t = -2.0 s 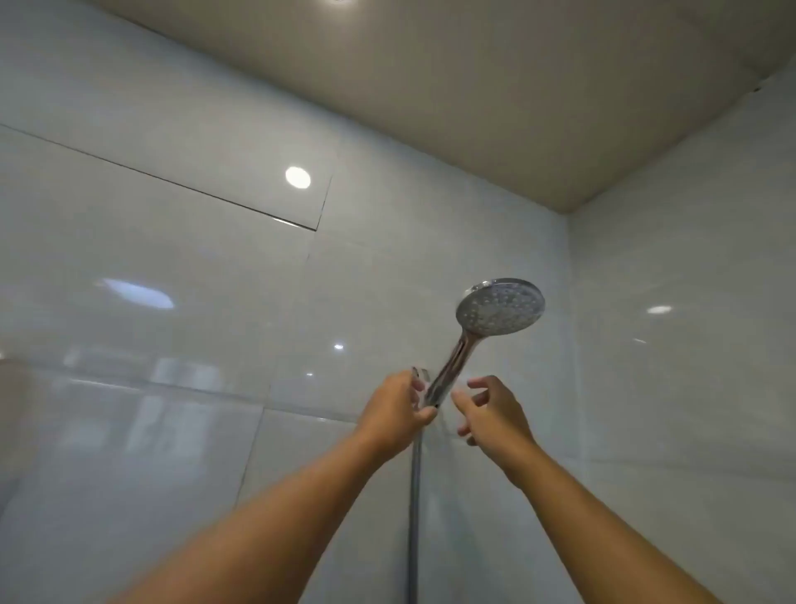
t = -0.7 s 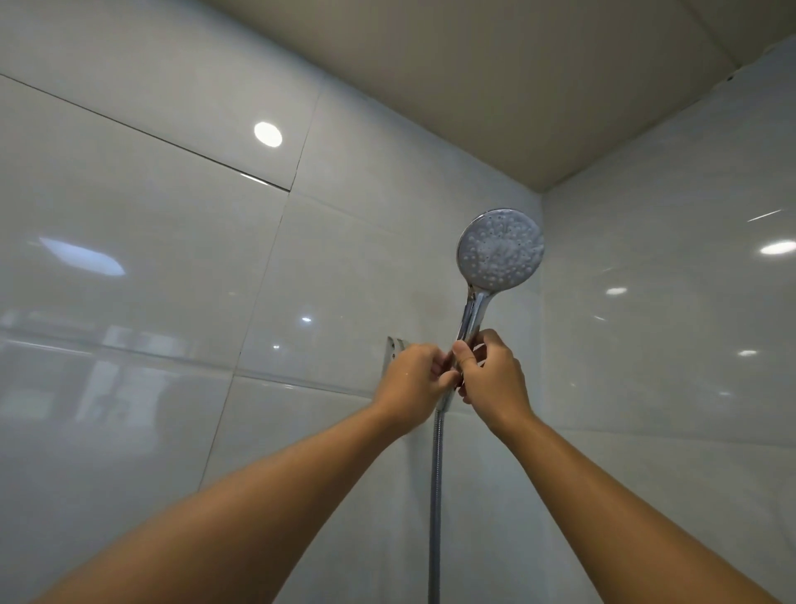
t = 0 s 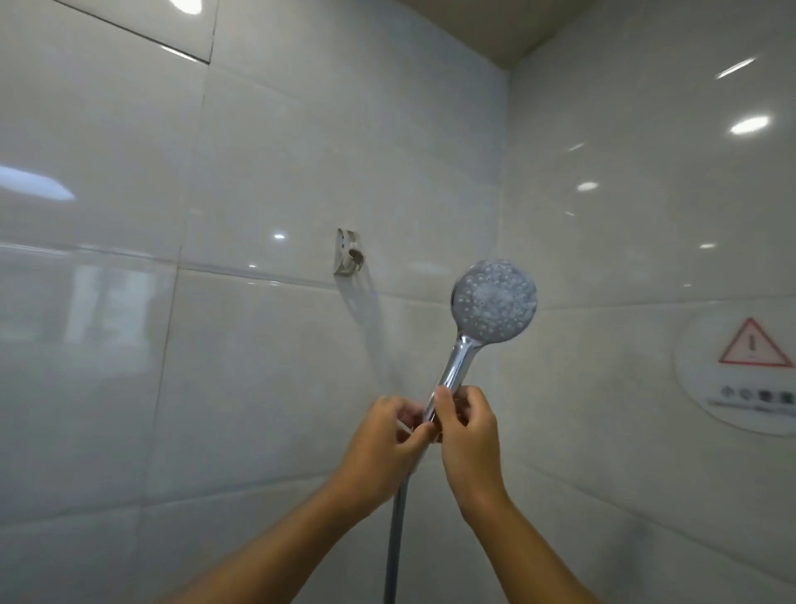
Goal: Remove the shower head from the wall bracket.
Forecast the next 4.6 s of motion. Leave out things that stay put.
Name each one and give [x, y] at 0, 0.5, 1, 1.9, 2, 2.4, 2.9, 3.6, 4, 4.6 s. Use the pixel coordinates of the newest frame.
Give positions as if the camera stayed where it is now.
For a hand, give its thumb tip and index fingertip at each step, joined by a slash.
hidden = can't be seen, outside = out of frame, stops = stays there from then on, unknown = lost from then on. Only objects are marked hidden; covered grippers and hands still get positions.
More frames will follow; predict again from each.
chrome handheld shower head: [474, 335] outside outside outside outside outside outside outside outside outside
gray flexible shower hose: [396, 542] outside outside outside outside outside outside outside outside outside
left hand: [438, 420]/[431, 425] outside outside outside outside outside outside outside outside outside
right hand: [440, 387]/[436, 399] outside outside outside outside outside outside outside outside outside

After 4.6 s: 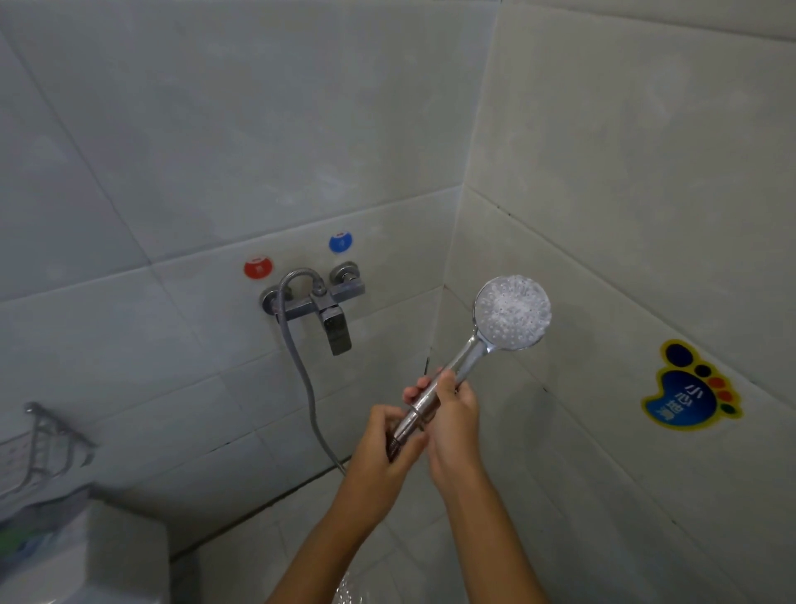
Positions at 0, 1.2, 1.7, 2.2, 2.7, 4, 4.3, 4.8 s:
left hand: [421, 433]/[414, 424] [408, 424]/[411, 437] [404, 427]/[403, 443] [410, 440]/[412, 455] [410, 445]/[413, 461] [412, 452]/[403, 447] [413, 446]/[408, 445] [411, 454]/[401, 454]

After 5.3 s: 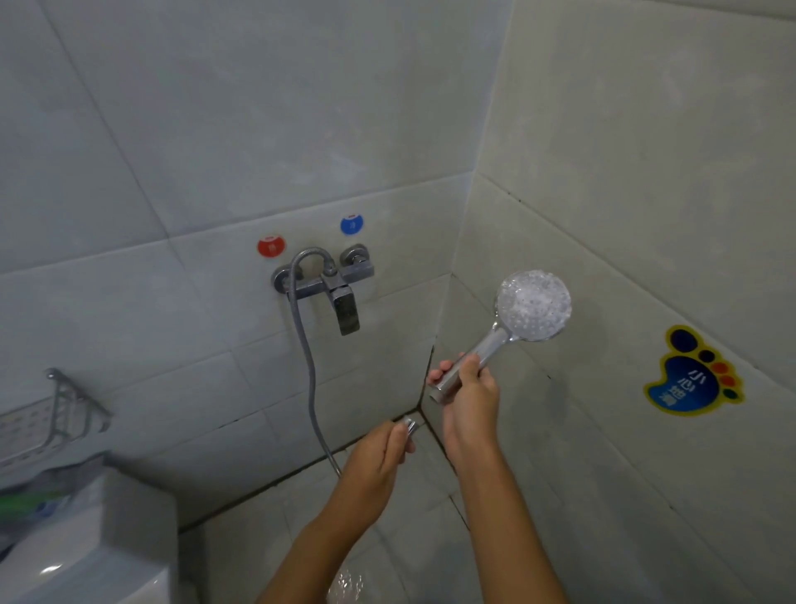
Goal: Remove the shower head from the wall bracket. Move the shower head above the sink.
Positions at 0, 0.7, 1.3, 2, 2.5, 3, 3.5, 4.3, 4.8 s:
chrome handheld shower head: [507, 330] [482, 437] [454, 519] [445, 549] [446, 556] [436, 550] [451, 525] [303, 538] outside
gray flexible shower hose: [312, 380] [344, 383] [365, 469] [369, 490] [368, 496] [320, 392] stops
left hand: [401, 424]/[414, 453] [422, 500]/[418, 516] [419, 561]/[413, 566] [405, 586]/[401, 581] [403, 577]/[399, 565] [395, 565]/[396, 565] [386, 535]/[391, 541] outside outside
right hand: [471, 354]/[454, 360] [465, 472]/[455, 475] [444, 547]/[438, 549] [436, 575]/[431, 577] [440, 582]/[434, 585] [429, 578]/[421, 585] [447, 572]/[444, 583] outside outside

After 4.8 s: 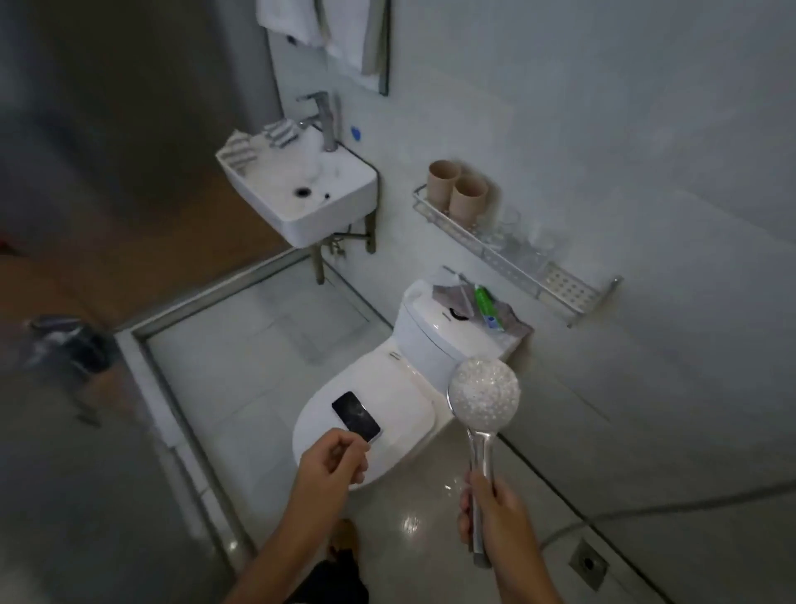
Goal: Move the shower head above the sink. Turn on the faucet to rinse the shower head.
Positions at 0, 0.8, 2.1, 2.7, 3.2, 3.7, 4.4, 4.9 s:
chrome handheld shower head: [483, 428] [243, 272] [255, 148] [267, 142] [272, 148] [275, 149] stops
left hand: [360, 444]/[366, 457] [136, 359]/[146, 359] [205, 140]/[204, 143] [259, 147]/[264, 158] [260, 155]/[260, 159] [262, 154]/[261, 159] stops
right hand: [468, 475]/[463, 494] [244, 302]/[245, 316] [242, 161]/[234, 166] [255, 144]/[254, 149] [307, 113]/[295, 121] [316, 91]/[302, 96] stops

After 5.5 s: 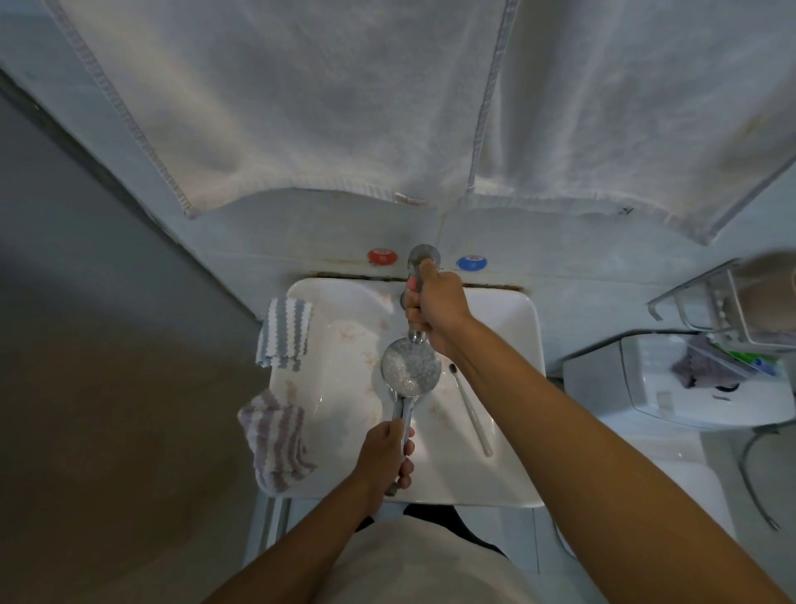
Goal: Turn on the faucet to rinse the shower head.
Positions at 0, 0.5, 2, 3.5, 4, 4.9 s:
white toothbrush with dark bristles: [471, 408] [471, 408] [468, 399] [445, 384] [441, 383] [434, 382]
left hand: [402, 424]/[415, 436] [405, 421]/[416, 436] [397, 433]/[410, 446] [406, 404]/[408, 424] stops
right hand: [428, 264]/[412, 286] [427, 262]/[412, 284] [473, 430]/[482, 417] [458, 391]/[461, 401] [453, 388]/[455, 396] [448, 384]/[449, 391]

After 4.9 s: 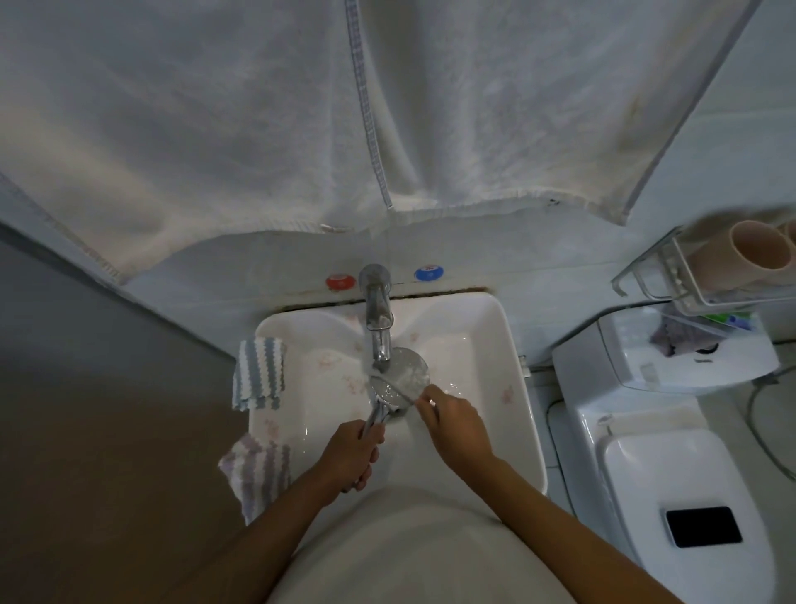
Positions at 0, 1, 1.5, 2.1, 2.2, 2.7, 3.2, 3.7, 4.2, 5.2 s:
chrome handheld shower head: [387, 401] [378, 410] [380, 409] [375, 392] [376, 391] [383, 388] [382, 389] [377, 395] [374, 398] [358, 400]
white toothbrush with dark bristles: [409, 397] [414, 394] [420, 391] [407, 405] [408, 401] [414, 404] [418, 399] [423, 389] stops
left hand: [381, 425]/[383, 443] [375, 438]/[375, 455] [379, 437]/[369, 454] [380, 425]/[375, 444] [380, 424]/[378, 440] [387, 421]/[386, 433] [388, 421]/[389, 430] [381, 424]/[382, 437] [378, 430]/[374, 444] [365, 437]/[357, 453]
right hand: [421, 397]/[425, 404] [428, 401]/[434, 415] [432, 394]/[438, 409] [419, 408]/[427, 418] [423, 405]/[432, 416] [428, 406]/[435, 418] [433, 402]/[439, 415] [439, 395]/[445, 411] [439, 391]/[445, 405] [436, 395]/[435, 411]

